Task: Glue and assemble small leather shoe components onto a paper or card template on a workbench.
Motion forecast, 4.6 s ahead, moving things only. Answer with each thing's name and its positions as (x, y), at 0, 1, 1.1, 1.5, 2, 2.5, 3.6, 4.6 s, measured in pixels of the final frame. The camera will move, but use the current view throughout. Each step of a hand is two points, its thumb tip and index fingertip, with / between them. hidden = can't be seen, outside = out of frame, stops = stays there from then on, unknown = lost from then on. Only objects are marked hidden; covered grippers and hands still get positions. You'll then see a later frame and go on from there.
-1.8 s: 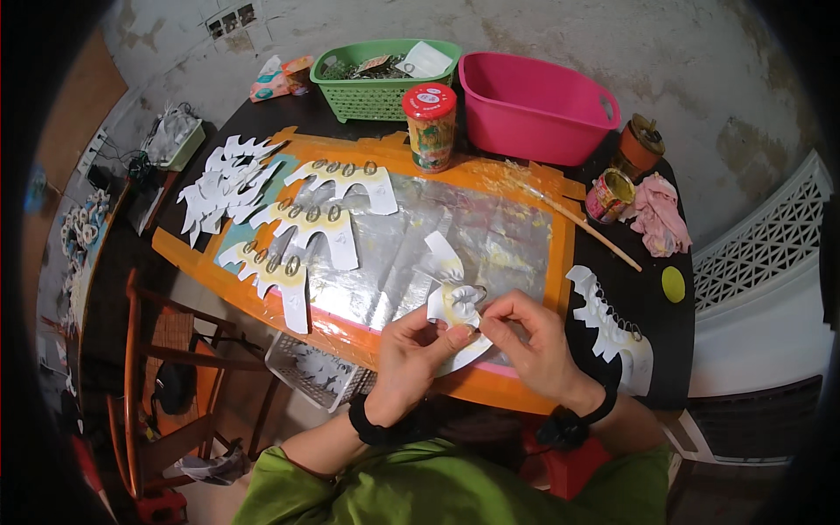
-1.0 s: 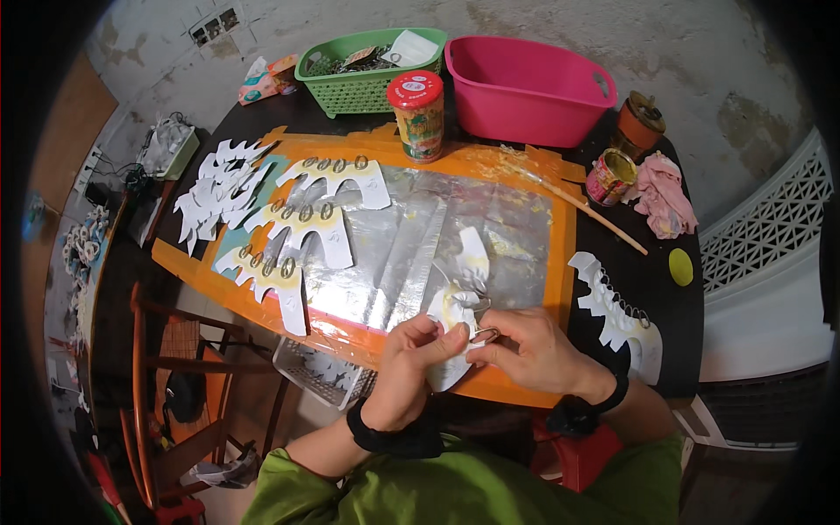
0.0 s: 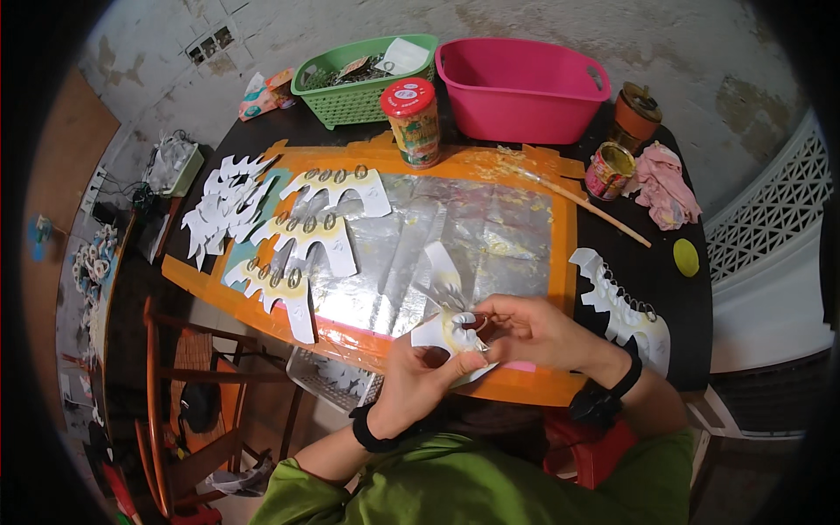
white leather shoe piece with metal loops: (454, 331) (491, 367) (491, 366) (492, 370) (483, 371) (487, 376) (487, 379) (491, 369)
left hand: (481, 358)/(477, 328) (441, 367)/(472, 347) (447, 372)/(479, 354) (473, 366)/(491, 349) (452, 358)/(490, 352) (458, 365)/(481, 358) (477, 366)/(474, 352) (474, 373)/(472, 363)
right hand: (485, 355)/(463, 332) (507, 349)/(508, 340) (509, 351)/(510, 344) (531, 366)/(504, 359) (528, 379)/(501, 365) (525, 383)/(496, 364) (512, 391)/(501, 369) (517, 387)/(502, 364)

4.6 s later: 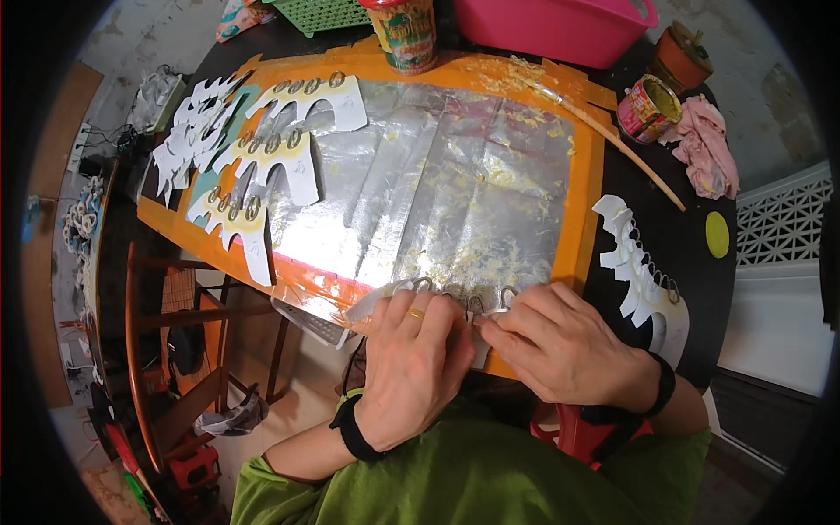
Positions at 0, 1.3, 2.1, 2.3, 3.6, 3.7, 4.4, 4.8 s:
left hand: (457, 332)/(455, 322) (443, 364)/(462, 349) (450, 372)/(467, 352) (447, 366)/(474, 367) (446, 342)/(468, 319) (445, 343)/(461, 323) (441, 348)/(462, 323) (433, 370)/(454, 349)
right hand: (508, 356)/(492, 327) (498, 357)/(506, 343) (508, 357)/(511, 348) (507, 352)/(510, 343) (503, 339)/(499, 326) (501, 337)/(498, 326) (504, 345)/(497, 332) (508, 353)/(498, 335)

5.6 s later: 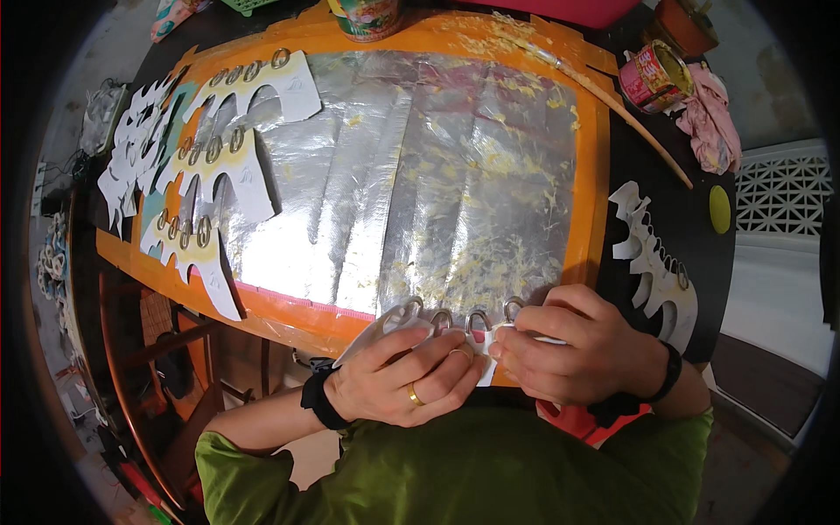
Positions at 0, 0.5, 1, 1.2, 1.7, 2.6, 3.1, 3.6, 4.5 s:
white leather shoe piece with metal loops: (480, 346) (482, 349) (461, 342) (465, 334) (426, 377) (445, 389) (435, 393) (440, 377) (412, 364)
left hand: (454, 367)/(475, 363) (463, 373)/(479, 352) (456, 391)/(459, 368) (429, 391)/(333, 388) (446, 373)/(387, 291) (455, 410)/(398, 267) (455, 366)/(411, 262) (445, 382)/(417, 281) (414, 349)/(426, 304)
right hand: (512, 363)/(516, 350) (509, 361)/(517, 344) (493, 346)/(498, 317) (483, 353)/(509, 314) (460, 402)/(469, 346) (463, 359)/(477, 359) (446, 374)/(466, 341) (453, 331)/(433, 353) (431, 368)/(450, 359)

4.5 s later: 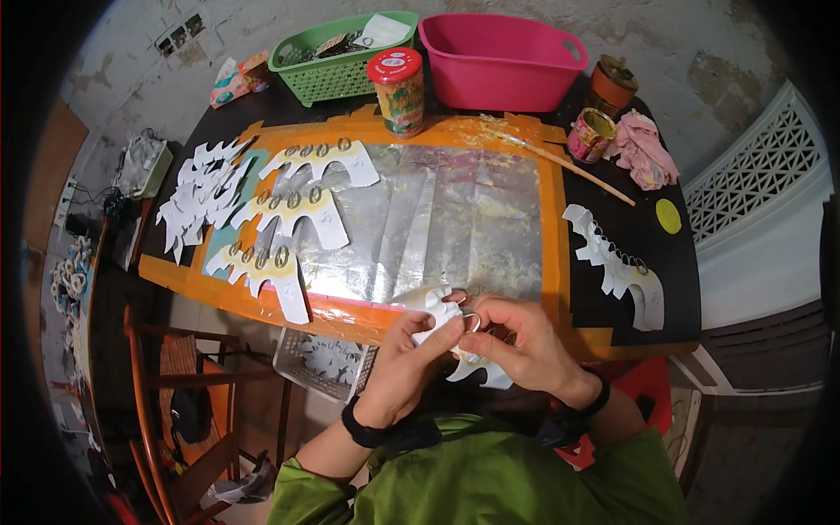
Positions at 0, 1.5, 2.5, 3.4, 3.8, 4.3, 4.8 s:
white leather shoe piece with metal loops: (449, 328) (451, 344) (457, 356) (610, 259) stops
white leather shoe piece with glue and metal rings: (262, 269) (262, 269) (262, 269) (262, 269) (272, 272) (341, 270) (448, 298)
left hand: (448, 326)/(454, 304) (459, 347)/(469, 348) (392, 303)/(443, 315) (211, 257)/(199, 239) (222, 264)/(218, 258) (267, 276)/(265, 273) (343, 283)/(339, 277)
right hand: (461, 338)/(473, 337) (457, 353)/(478, 324) (462, 361)/(472, 354) (500, 295)/(489, 269) (319, 300)/(311, 297) (448, 283)/(444, 277) (645, 376)/(658, 367)

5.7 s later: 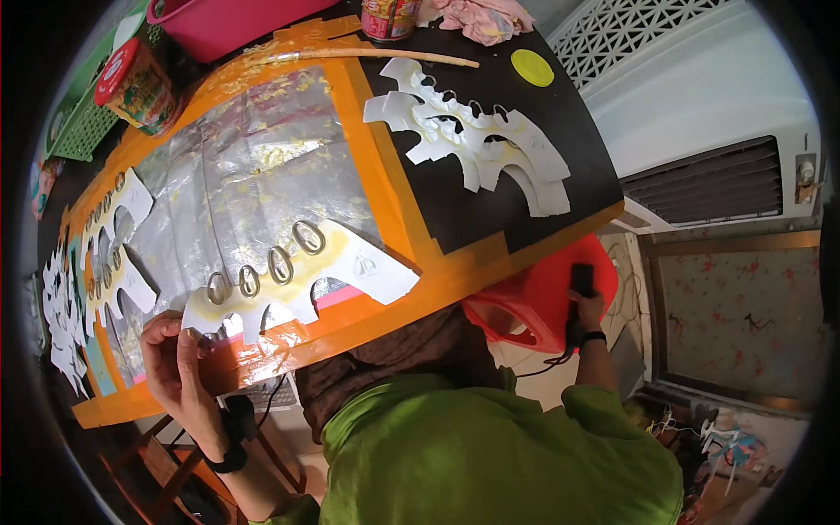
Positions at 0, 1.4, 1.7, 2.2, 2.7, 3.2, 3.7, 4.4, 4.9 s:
white leather shoe piece with glue and metal rings: (289, 286) (287, 296) (278, 300) (265, 307) (268, 307) (264, 309) (266, 311) (264, 321) (263, 334)
left hand: (181, 331)/(179, 328) (216, 340)/(195, 323) (215, 338)/(194, 319) (220, 348)/(155, 295) (236, 327)/(160, 290) (229, 327)/(146, 311) (230, 331)/(147, 308) (235, 334)/(171, 302) (254, 360)/(176, 307)
right hand: (567, 291)/(584, 288) (227, 255)/(207, 235) (232, 295)/(228, 286) (219, 297)/(229, 289) (227, 300)/(219, 290) (226, 299)/(217, 293) (231, 306)/(218, 296) (230, 311)/(224, 305) (241, 321)/(238, 313)

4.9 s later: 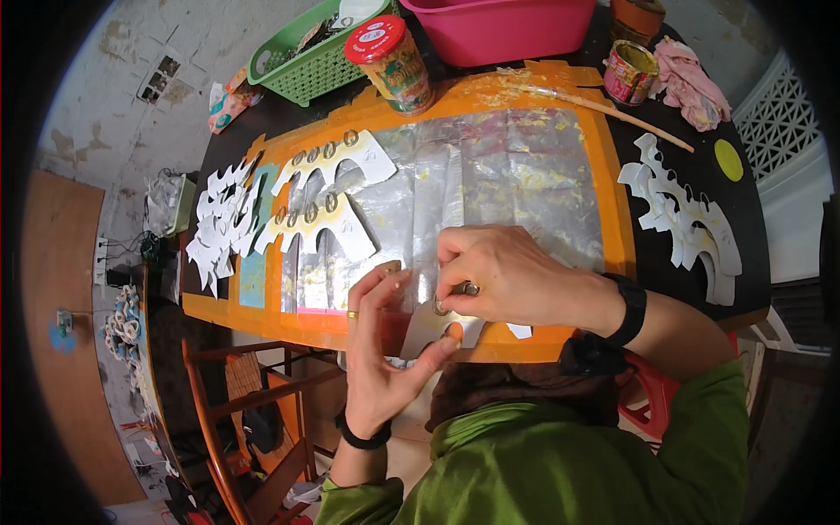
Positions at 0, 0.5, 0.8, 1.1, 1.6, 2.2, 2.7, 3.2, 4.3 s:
white leather shoe piece with glue and metal rings: (475, 324) (463, 332) (463, 334) (467, 329) (474, 327) (471, 330) (469, 331) (468, 331) (448, 342)
left hand: (450, 342)/(395, 270) (443, 329)/(420, 275) (443, 329)/(440, 312) (447, 327)/(440, 319) (449, 328)/(443, 318) (448, 326)/(438, 321) (451, 331)/(446, 323) (453, 336)/(448, 326) (433, 334)/(437, 310)
right hand: (453, 306)/(452, 298) (453, 318)/(465, 312) (463, 326)/(470, 317) (475, 320)/(479, 313) (475, 311)/(469, 304) (481, 317)/(481, 314) (488, 342)/(499, 343) (488, 338)/(495, 338) (491, 342)/(462, 327)

